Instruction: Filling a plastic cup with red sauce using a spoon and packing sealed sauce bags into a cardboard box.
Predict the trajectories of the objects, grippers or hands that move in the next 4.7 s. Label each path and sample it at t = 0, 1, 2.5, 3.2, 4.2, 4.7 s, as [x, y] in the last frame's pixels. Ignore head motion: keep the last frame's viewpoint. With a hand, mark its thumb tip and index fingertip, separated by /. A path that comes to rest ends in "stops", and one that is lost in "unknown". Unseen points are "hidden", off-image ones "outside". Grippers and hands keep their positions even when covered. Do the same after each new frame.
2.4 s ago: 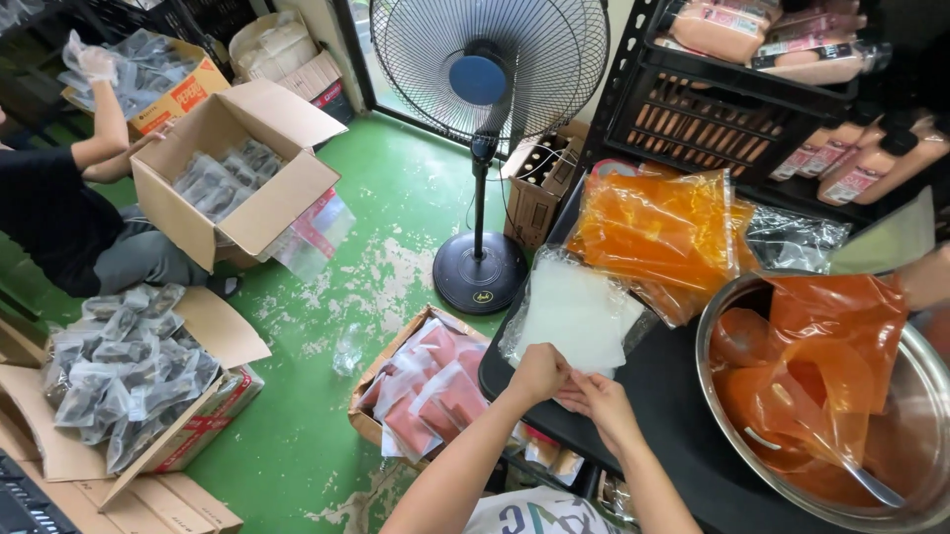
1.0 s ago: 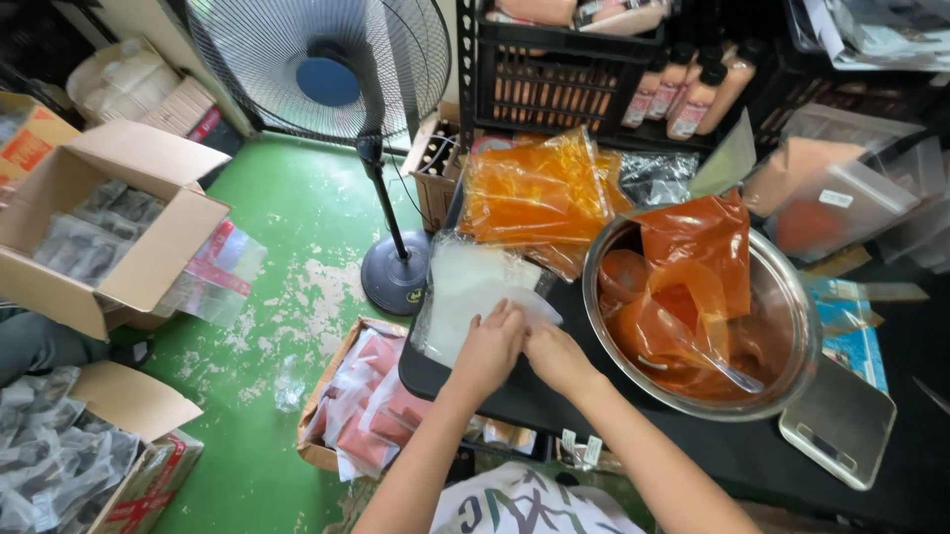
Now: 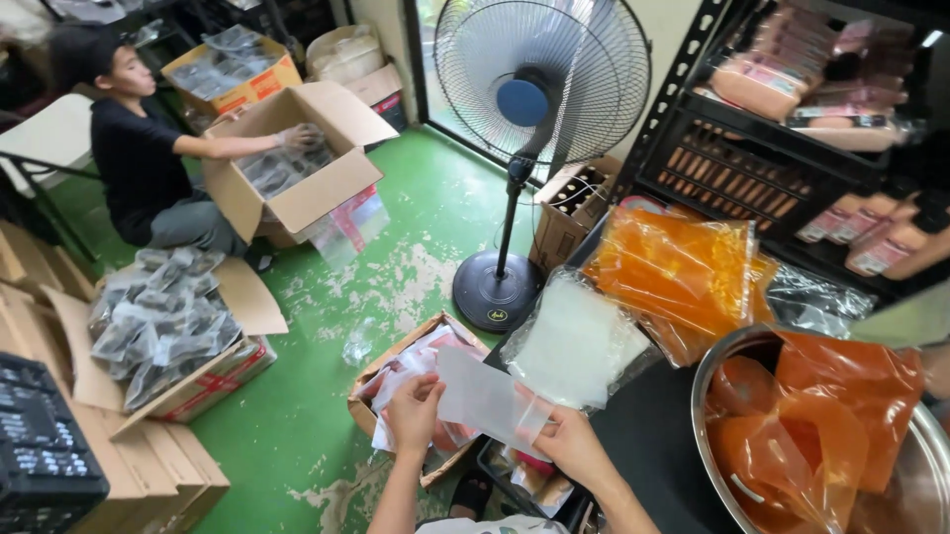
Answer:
frosted plastic zip pouch: [490, 400] [609, 433] [627, 463] [658, 450] [648, 464] [653, 458]
orange-stained plastic funnel: [741, 387] [741, 387] [759, 384] [701, 407] [686, 420] [690, 416]
metal spoon: [832, 526] [832, 526] [832, 526] [832, 526] [834, 484] [805, 492]
left hand: [440, 384]/[438, 378] [551, 393]/[554, 392] [678, 474]/[658, 408] [693, 479]/[664, 407] [676, 490]/[644, 390] [678, 487]/[650, 390]
right hand: [517, 430]/[514, 385] [630, 471]/[638, 425] [755, 432]/[759, 414] outside [824, 501]/[826, 485] [842, 524]/[818, 505]

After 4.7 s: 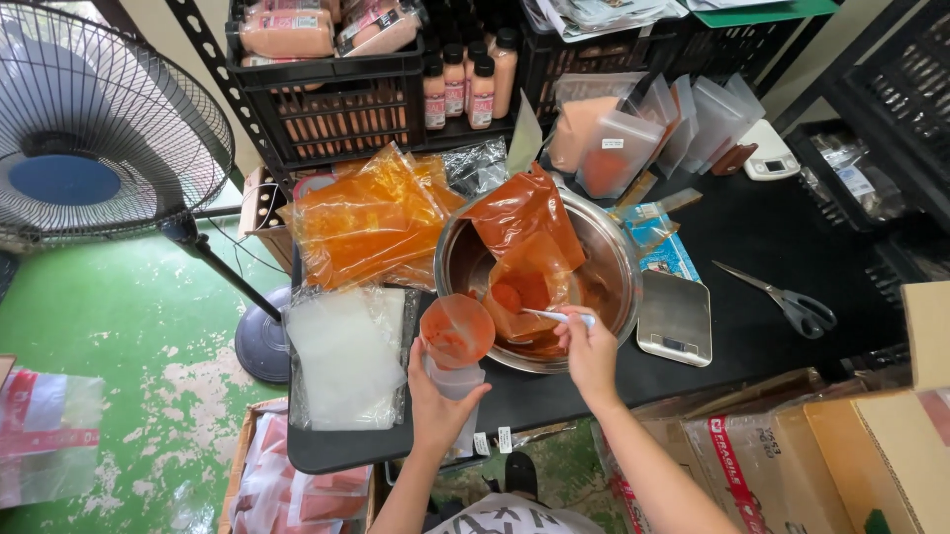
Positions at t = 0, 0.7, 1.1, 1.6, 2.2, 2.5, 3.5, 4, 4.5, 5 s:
frosted plastic zip pouch: [457, 386] [468, 361] [467, 359] [468, 356] [463, 358] [460, 361] [461, 361] [460, 362] [465, 363] [468, 365]
orange-stained plastic funnel: [457, 329] [485, 309] [487, 310] [487, 310] [474, 309] [469, 312] [468, 314] [465, 315] [470, 317] [476, 319]
metal spoon: [546, 314] [571, 290] [544, 314] [535, 340] [548, 300] [545, 316] [552, 294] [557, 283] [546, 277] [551, 286]
left hand: [486, 387]/[417, 340] [505, 363]/[440, 316] [505, 358]/[443, 315] [504, 353]/[442, 313] [496, 359]/[430, 312] [493, 361]/[426, 315] [493, 365]/[427, 317] [492, 364]/[425, 318] [494, 366]/[428, 319] [498, 367]/[433, 319]
right hand: [575, 314]/[559, 313] [628, 295]/[611, 292] [593, 334]/[577, 322] [560, 359]/[545, 345] [554, 309]/[549, 301] [557, 319]/[552, 318] [567, 284]/[566, 289] [566, 267]/[566, 275] [558, 259]/[556, 264] [558, 274]/[553, 278]

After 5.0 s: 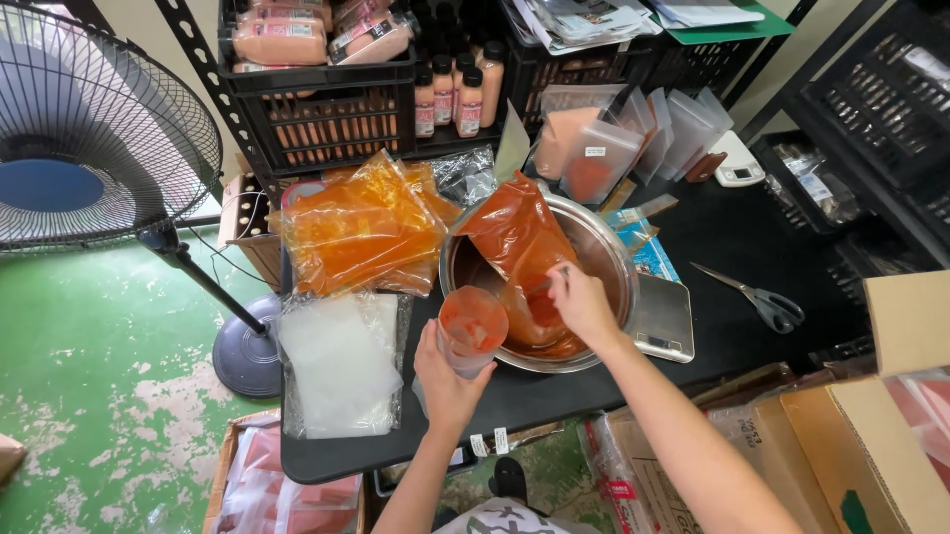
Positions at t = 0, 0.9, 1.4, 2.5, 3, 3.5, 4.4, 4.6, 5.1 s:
metal spoon: [548, 286] [567, 321] [598, 297] [520, 352] [558, 307] [567, 326] [538, 330] [522, 353] [582, 294]
left hand: [494, 368]/[431, 321] [491, 369]/[428, 320] [502, 361]/[446, 306] [497, 353]/[437, 310] [495, 355]/[433, 304] stops
right hand: [552, 275]/[547, 280] [602, 328]/[587, 325] [649, 311]/[633, 303] [544, 378]/[530, 371] [558, 327]/[553, 318] [599, 336]/[585, 327] [566, 353]/[550, 340] [542, 371]/[529, 356] [624, 318]/[609, 310]

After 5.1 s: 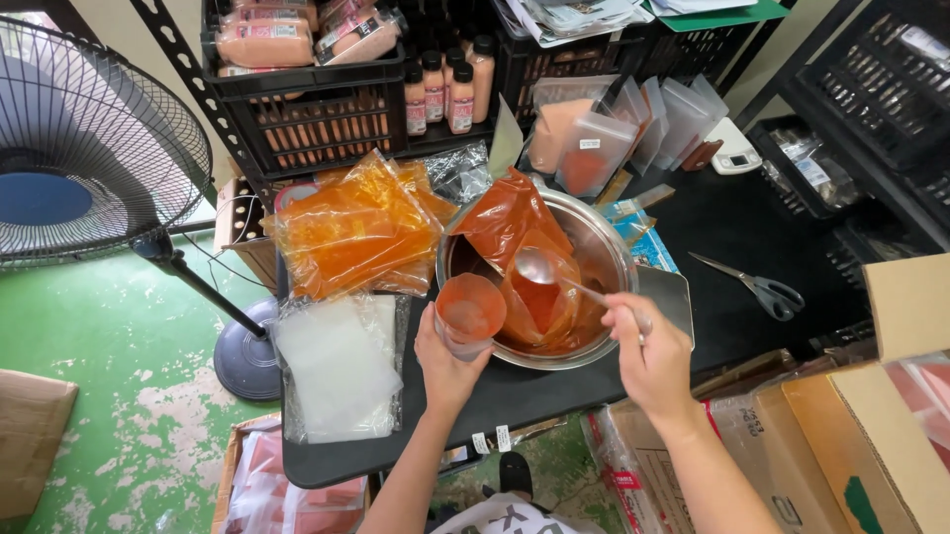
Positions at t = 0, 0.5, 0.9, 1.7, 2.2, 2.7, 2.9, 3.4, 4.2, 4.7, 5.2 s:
metal spoon: [577, 288] [551, 284] [561, 281] [546, 314] [590, 300] [536, 319] [530, 324] [514, 344] [566, 292] [564, 285] [566, 277]
right hand: [621, 311]/[605, 303] [570, 274]/[565, 277] [569, 271]/[563, 274] [559, 313]/[549, 311] [642, 311]/[627, 303] [571, 330]/[555, 325] [562, 349]/[549, 335] [540, 369]/[526, 358] [569, 285]/[563, 290] [574, 275]/[572, 284] [574, 270]/[574, 271]

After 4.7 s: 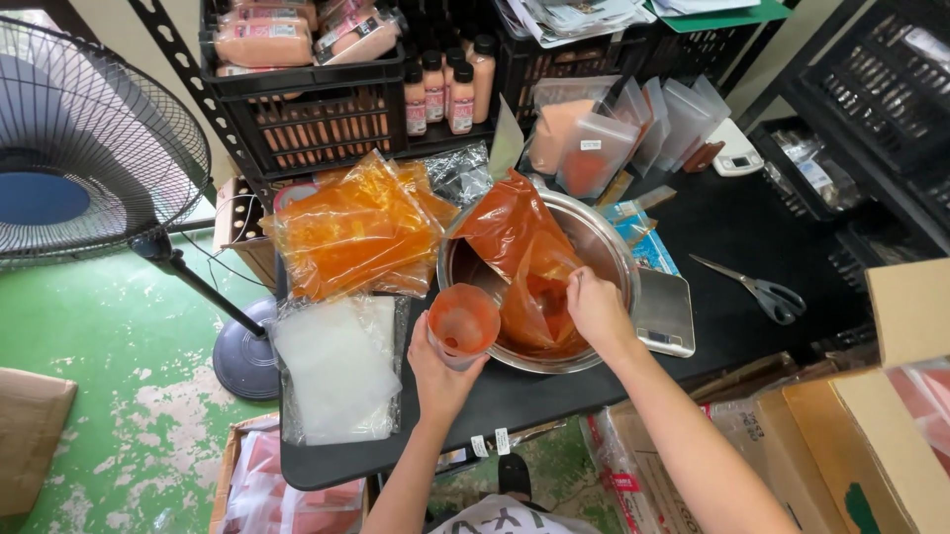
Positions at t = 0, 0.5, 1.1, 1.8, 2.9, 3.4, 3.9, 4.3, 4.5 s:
metal spoon: [563, 289] [565, 281] [550, 299] [542, 287] [549, 298] [569, 283] [565, 316] [570, 338] [574, 335]
left hand: [487, 361]/[422, 315] [487, 362]/[420, 314] [482, 358]/[411, 310] [480, 360]/[405, 312] [521, 412]/[514, 381] [522, 364]/[499, 324] [530, 348]/[505, 304] [524, 335]/[513, 310] [528, 330]/[511, 305]
right hand: [572, 279]/[571, 288] [572, 274]/[573, 275] [552, 305]/[556, 305] [541, 287]/[554, 291] [549, 289]/[550, 308] [568, 284]/[571, 289] [591, 318]/[579, 324] [589, 343]/[573, 351] [599, 341]/[585, 353]

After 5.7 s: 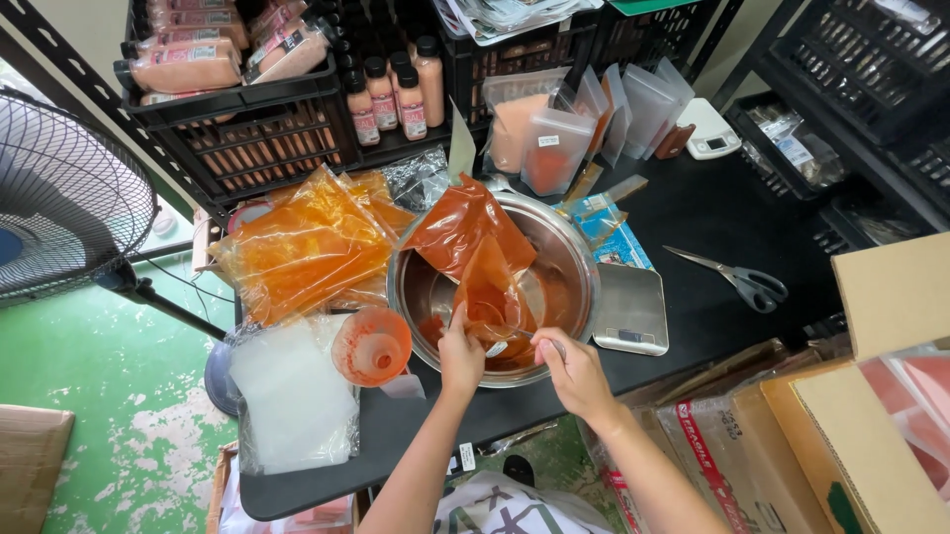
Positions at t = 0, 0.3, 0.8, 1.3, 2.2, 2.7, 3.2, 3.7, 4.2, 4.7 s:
metal spoon: [520, 335] [522, 333] [516, 337] [514, 303] [516, 303] [510, 318] [521, 338] [510, 329] stops
right hand: [546, 339]/[531, 347] [540, 326]/[531, 343] [534, 338]/[527, 352] [526, 310]/[522, 310] [525, 311]/[528, 335] [529, 299]/[522, 322] [536, 347]/[540, 359] [527, 339]/[537, 355] [529, 331]/[540, 347] [521, 339]/[533, 342]

